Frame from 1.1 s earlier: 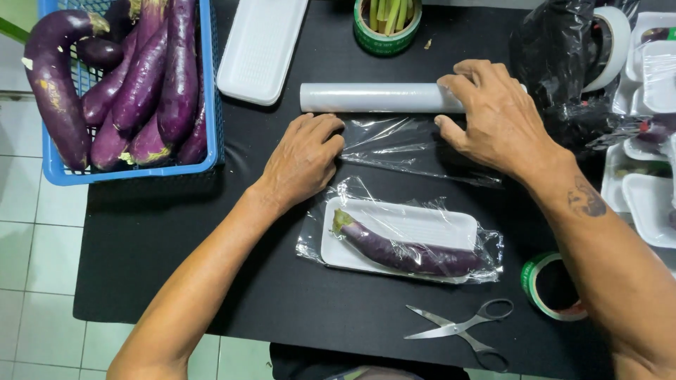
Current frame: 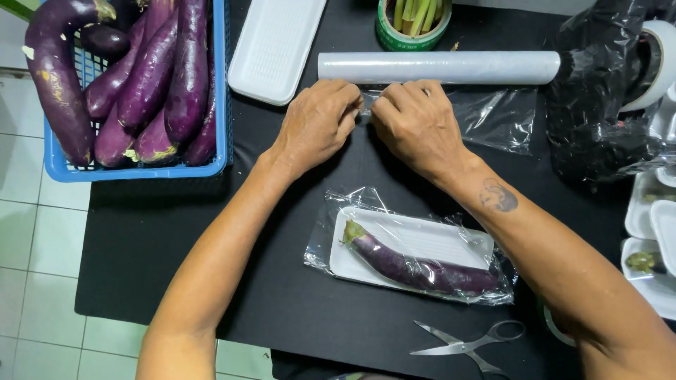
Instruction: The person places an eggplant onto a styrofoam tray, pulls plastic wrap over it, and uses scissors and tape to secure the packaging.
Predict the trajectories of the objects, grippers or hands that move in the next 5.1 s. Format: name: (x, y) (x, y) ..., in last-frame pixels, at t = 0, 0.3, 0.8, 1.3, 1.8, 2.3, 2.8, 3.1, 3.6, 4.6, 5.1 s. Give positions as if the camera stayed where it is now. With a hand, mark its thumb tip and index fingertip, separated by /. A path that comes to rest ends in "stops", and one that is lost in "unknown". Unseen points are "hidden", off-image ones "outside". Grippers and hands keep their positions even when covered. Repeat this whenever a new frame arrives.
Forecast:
left hand: (350, 110)/(357, 107) (343, 107)/(350, 84) (338, 100)/(344, 88) (332, 99)/(340, 83) (337, 93)/(337, 88) (339, 97)/(338, 93) (334, 101)/(334, 104) (337, 117)/(338, 117) (324, 129)/(324, 128) (341, 116)/(343, 119) (326, 118)/(330, 125)
right hand: (372, 112)/(385, 114) (386, 98)/(390, 102) (358, 83)/(365, 89) (352, 81)/(350, 86) (370, 111)/(371, 86) (387, 83)/(387, 104) (383, 109)/(390, 123) (378, 120)/(388, 119) (380, 127)/(391, 123) (376, 131)/(388, 127) (404, 86)/(414, 57)

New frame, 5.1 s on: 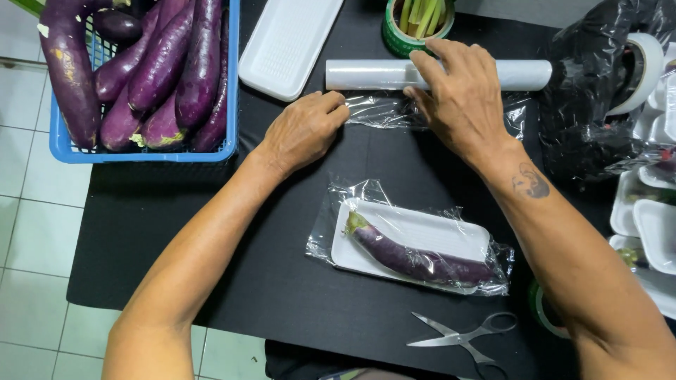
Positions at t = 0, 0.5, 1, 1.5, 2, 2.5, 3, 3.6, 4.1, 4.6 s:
roll of clear plastic wrap: (437, 75) (441, 68) (457, 101) stops
black-handled scissors: (464, 338) (464, 338) (464, 338) (471, 347) (609, 325) (640, 360) (640, 360) (640, 360) (640, 360) hidden
cut sheet of clear plastic wrap: (409, 240) (409, 240) (409, 240) (409, 240) (409, 240) (410, 238) (418, 245) (423, 269) (391, 300) (399, 306)
left hand: (331, 113)/(335, 119) (326, 107)/(335, 111) (328, 187)/(329, 161) (346, 207)/(349, 186) (329, 196)/(337, 172) (357, 191)/(374, 171) (328, 216)/(369, 201) (329, 289)/(341, 277) (285, 334)/(301, 353) (322, 220)/(327, 196)
right hand: (408, 85)/(419, 57) (422, 73)/(439, 51) (558, 251)/(548, 232) (474, 348)/(482, 347) (590, 307)/(600, 298) (462, 218)/(462, 221) (538, 245)/(538, 241) (533, 338)/(534, 326) outside (525, 253)/(511, 261)

